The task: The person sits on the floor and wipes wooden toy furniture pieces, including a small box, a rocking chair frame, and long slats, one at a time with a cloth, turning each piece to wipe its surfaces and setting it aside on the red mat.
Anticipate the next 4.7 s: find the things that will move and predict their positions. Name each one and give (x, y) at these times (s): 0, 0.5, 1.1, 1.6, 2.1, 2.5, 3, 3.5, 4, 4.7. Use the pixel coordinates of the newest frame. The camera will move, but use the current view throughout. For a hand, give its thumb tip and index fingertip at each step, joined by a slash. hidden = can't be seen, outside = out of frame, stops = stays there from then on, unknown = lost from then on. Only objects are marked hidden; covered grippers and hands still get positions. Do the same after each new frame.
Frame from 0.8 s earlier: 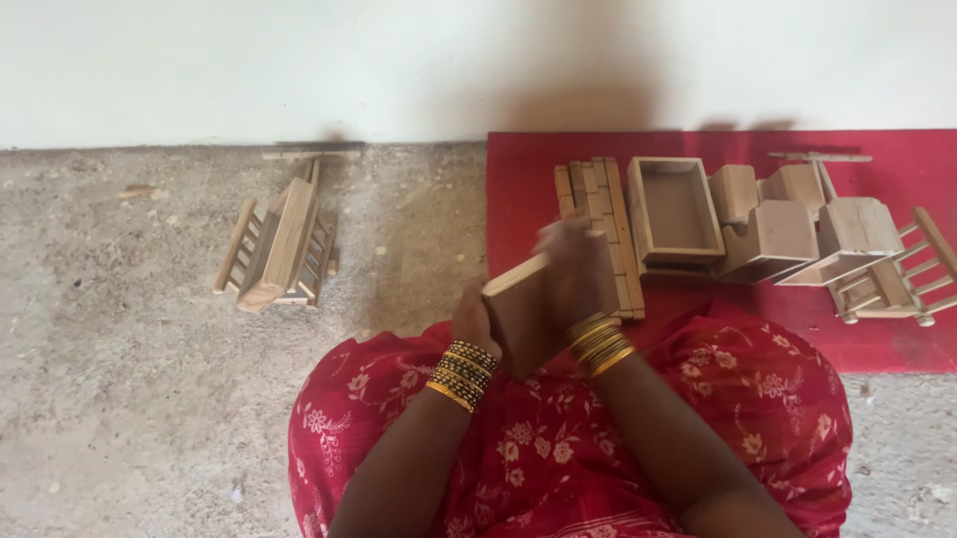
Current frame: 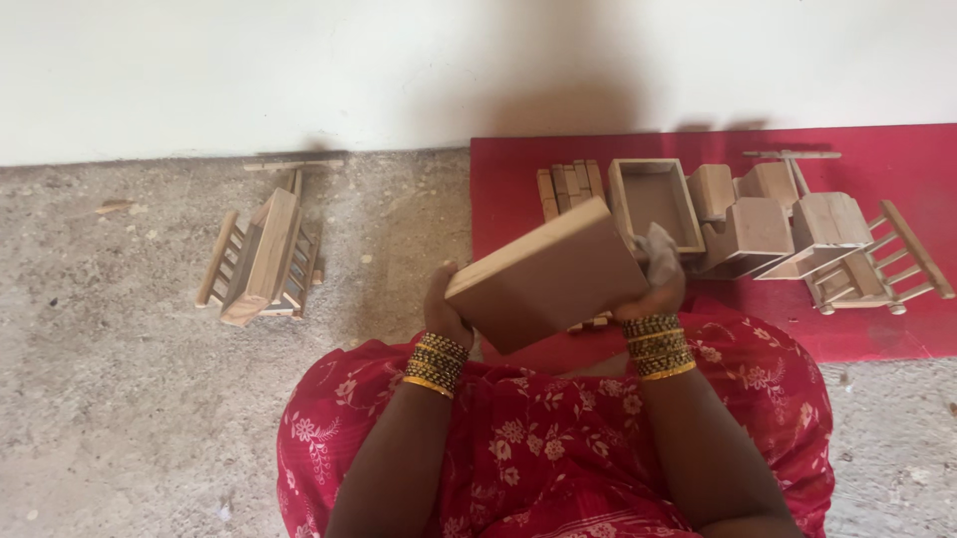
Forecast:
shallow rectangular wooden box: (544, 278) (555, 340) (562, 352) (579, 352) (575, 350) (574, 366) (571, 357) (528, 288) (576, 219) (669, 193)
white wiping cloth: (656, 251) (618, 285) (552, 313) (579, 330) (602, 390) (596, 396) (588, 404) (661, 275) (756, 255) (750, 259)
left hand: (448, 263)/(474, 262) (491, 301)/(505, 270) (507, 315)/(526, 277) (526, 304)/(538, 286) (526, 301)/(539, 283) (530, 319)/(535, 285) (532, 311)/(539, 289) (468, 284)/(456, 263) (562, 246)/(489, 245) (715, 304)/(710, 301)
right hand: (645, 241)/(631, 236) (630, 251)/(604, 268) (553, 325)/(548, 303) (518, 344)/(507, 330) (584, 421)/(564, 415) (546, 332)/(540, 311) (586, 406)/(584, 394) (704, 245)/(692, 236) (811, 256)/(804, 240) (798, 260)/(795, 252)

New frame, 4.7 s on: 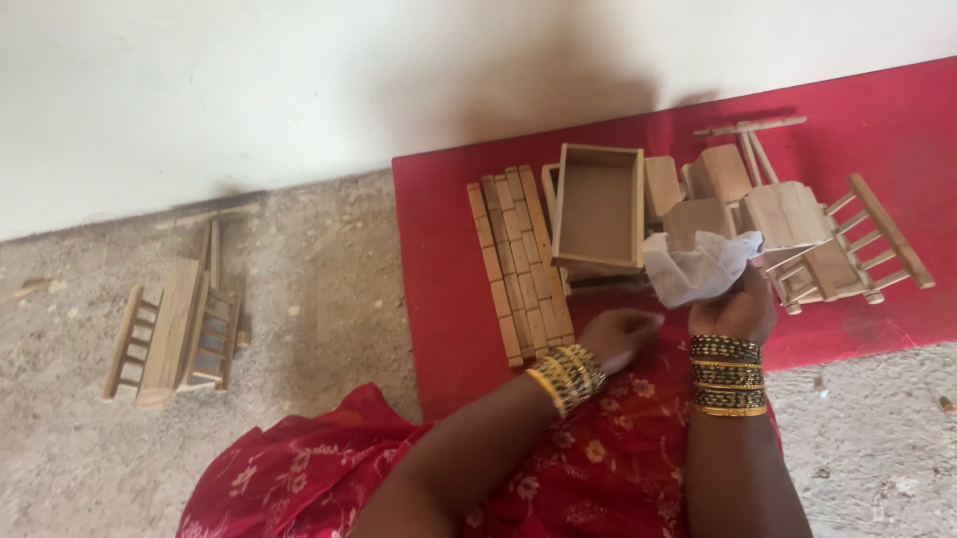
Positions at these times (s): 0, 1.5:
white wiping cloth: (697, 265) (614, 284)
flat light wooden box: (172, 329) (325, 276)
left hand: (659, 325)/(659, 316) (264, 308)/(296, 294)
right hand: (749, 262)/(745, 253) (667, 245)/(660, 236)

